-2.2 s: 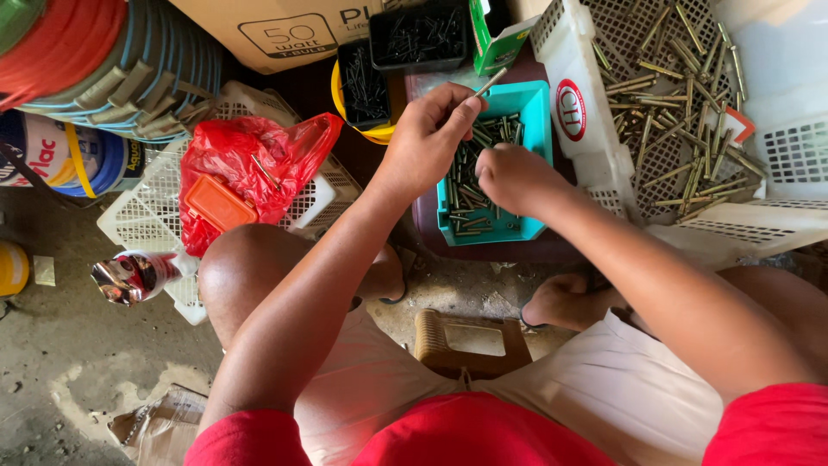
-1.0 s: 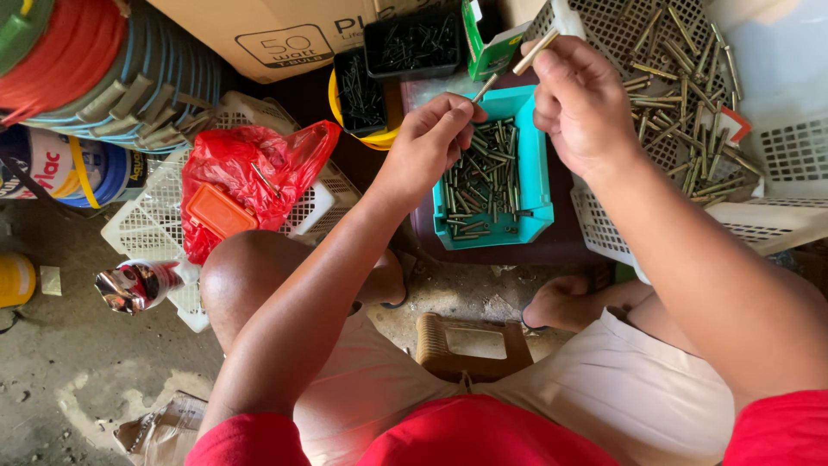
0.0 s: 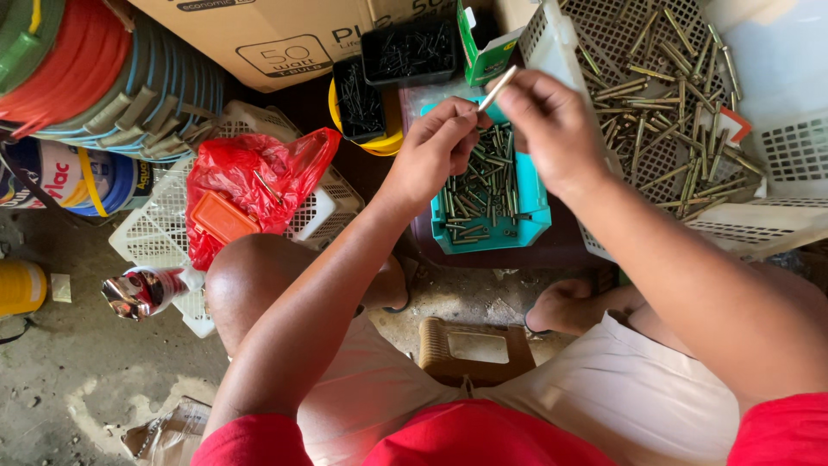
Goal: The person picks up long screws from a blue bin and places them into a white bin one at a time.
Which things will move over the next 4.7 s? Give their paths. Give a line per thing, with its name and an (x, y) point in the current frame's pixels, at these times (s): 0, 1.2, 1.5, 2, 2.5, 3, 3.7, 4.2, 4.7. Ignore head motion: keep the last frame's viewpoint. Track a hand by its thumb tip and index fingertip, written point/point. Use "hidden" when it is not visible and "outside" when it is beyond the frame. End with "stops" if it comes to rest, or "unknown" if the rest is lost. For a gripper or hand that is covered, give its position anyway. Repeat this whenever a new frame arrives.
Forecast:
long metal screw: (483, 107) (468, 98) (469, 97) (472, 101) (474, 102) (474, 101) (478, 104) (478, 107) (491, 126)
brass sleeve: (498, 87) (471, 93) (473, 92) (476, 97) (477, 98) (477, 97) (481, 100) (482, 103) (494, 124)
left hand: (472, 113)/(485, 127) (459, 108)/(455, 129) (461, 109)/(453, 129) (464, 114)/(456, 130) (461, 115)/(468, 127) (462, 114)/(469, 125) (465, 117)/(471, 130) (463, 118)/(469, 133) (477, 125)/(476, 145)
right hand: (502, 94)/(492, 89) (502, 223)/(501, 234) (494, 227)/(499, 238) (494, 225)/(501, 242) (493, 222)/(498, 234) (496, 222)/(498, 234) (499, 221)/(501, 238) (494, 219)/(498, 232) (515, 115)/(511, 130)

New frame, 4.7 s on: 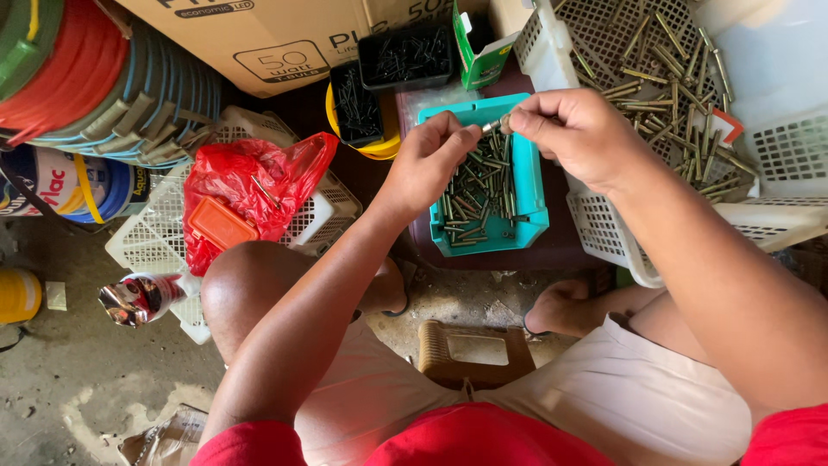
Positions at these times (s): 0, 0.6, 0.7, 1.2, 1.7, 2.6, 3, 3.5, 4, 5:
long metal screw: (488, 128) (489, 143) (489, 144) (472, 141) (482, 131) (497, 138) (490, 146) stops
left hand: (473, 128)/(473, 148) (482, 139)/(469, 159) (481, 140)/(471, 161) (467, 133)/(474, 154) (475, 126)/(461, 148) (485, 136)/(479, 158) (491, 146)/(475, 158) (496, 153)/(478, 158) stops
right hand: (511, 117)/(507, 133) (506, 137)/(508, 155) (505, 137)/(506, 158) (527, 154)/(514, 159) (535, 119)/(519, 112) (524, 130)/(513, 126) (518, 125)/(523, 139) (526, 110)/(533, 143) (528, 115)/(531, 155) (521, 122)/(527, 158)

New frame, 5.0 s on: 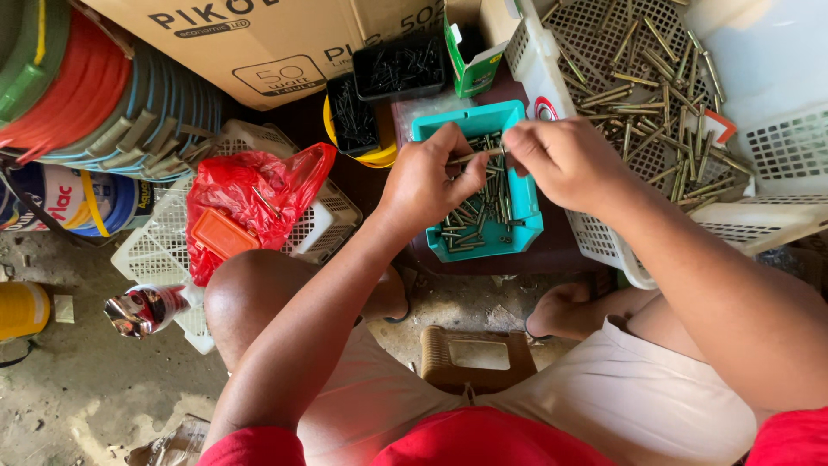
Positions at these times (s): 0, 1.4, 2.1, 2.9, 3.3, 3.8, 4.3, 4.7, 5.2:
long metal screw: (477, 155) (477, 155) (661, 82) hidden hidden hidden hidden hidden hidden
left hand: (487, 159)/(468, 157) (487, 160)/(470, 159) (479, 135)/(465, 129) (448, 155)/(435, 143) (450, 159)/(439, 144) (452, 162)/(440, 147) (456, 165)/(441, 152) stops
right hand: (509, 129)/(516, 164) (506, 145)/(514, 154) (642, 92)/(648, 80) (496, 213)/(501, 210) (489, 209)/(494, 214) (485, 216)/(488, 219) (485, 224)/(485, 224) (483, 215)/(482, 218) (482, 207)/(480, 203)

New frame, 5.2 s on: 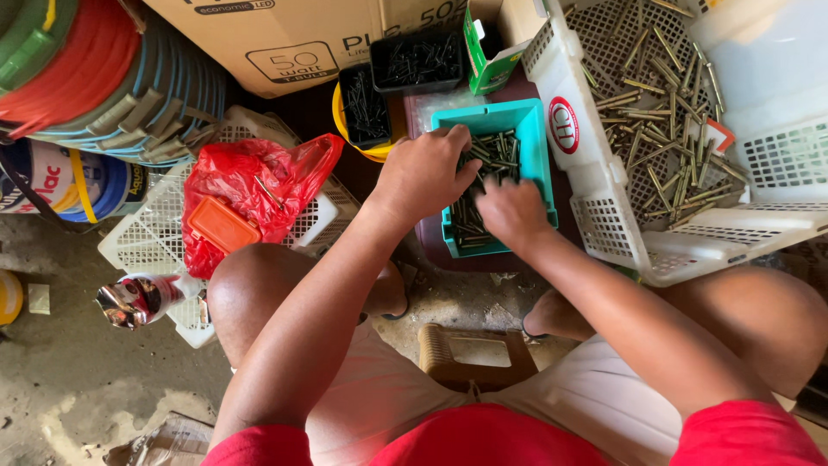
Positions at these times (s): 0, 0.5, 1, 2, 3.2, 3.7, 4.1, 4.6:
long metal screw: hidden (476, 155) (492, 135) (479, 126) stops
left hand: (475, 165)/(462, 151) (463, 160)/(456, 149) (465, 154)/(468, 151) (456, 152)/(454, 144) stops
right hand: (490, 205)/(488, 201) (500, 155)/(498, 149) (530, 129)/(530, 111) (487, 211)/(492, 217) (503, 159)/(490, 154) (486, 202)/(478, 195) (497, 204)/(496, 207) (490, 206)/(495, 217)

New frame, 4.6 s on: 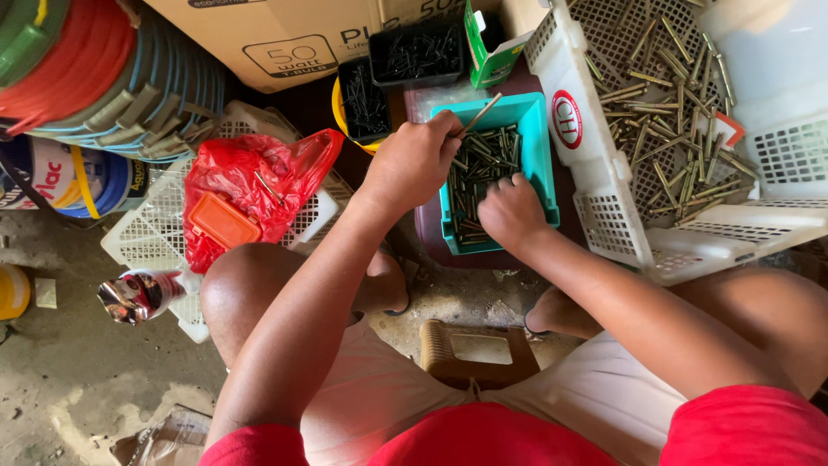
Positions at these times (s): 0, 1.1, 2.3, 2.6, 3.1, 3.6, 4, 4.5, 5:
long metal screw: (480, 115) (481, 118) (497, 126) (503, 117) (488, 120) (469, 98) stops
brass sleeve: hidden hidden (528, 98) (497, 128) (481, 138) hidden hidden hidden hidden
left hand: (455, 143)/(454, 137) (458, 145)/(457, 139) (470, 152)/(475, 152) (479, 159)/(493, 126) (487, 139)/(497, 117) (469, 119)/(477, 119) (461, 117)/(478, 117) stops
right hand: (491, 202)/(496, 213) (489, 215)/(493, 219) (534, 98)/(536, 98) (497, 133)/(497, 132) (485, 147)/(498, 137) (507, 190)/(512, 191) (491, 220)/(495, 234) (479, 204)/(484, 221) (474, 214)/(480, 220)

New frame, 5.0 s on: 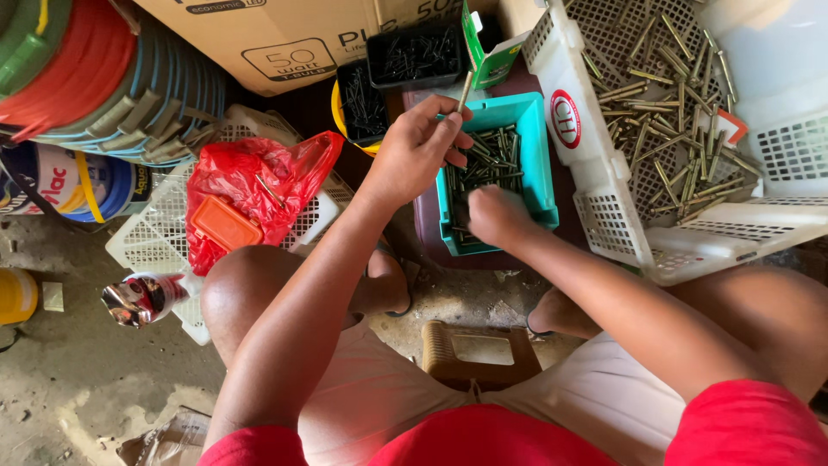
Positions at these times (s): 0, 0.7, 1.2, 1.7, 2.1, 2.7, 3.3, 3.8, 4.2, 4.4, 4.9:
long metal screw: (463, 96) (465, 99) (489, 117) (501, 122) (499, 121) (482, 113) (483, 121) (498, 136) (498, 136) (499, 136) (497, 125)
brass sleeve: hidden hidden (532, 73) (523, 92) (505, 113) (485, 106) (485, 117) (502, 132) (502, 133) (502, 133) (500, 123)
left hand: (455, 119)/(471, 117) (457, 121)/(472, 120) (477, 137)/(487, 143) (486, 144)/(500, 141) (485, 146)/(498, 118) (476, 129)/(485, 120) (475, 139)/(478, 131) (488, 149)/(488, 148) (490, 150)/(493, 140) (489, 151)/(492, 141) (487, 140)/(494, 132)
right hand: (475, 214)/(481, 220) (452, 199)/(455, 204) (535, 87)/(528, 83) (523, 104)/(518, 105) (500, 123)/(500, 123) (493, 155)/(491, 152) (534, 112)/(526, 104) (529, 114)/(516, 82) (518, 118)/(504, 90) (516, 116)/(505, 105) (513, 115)/(509, 96)

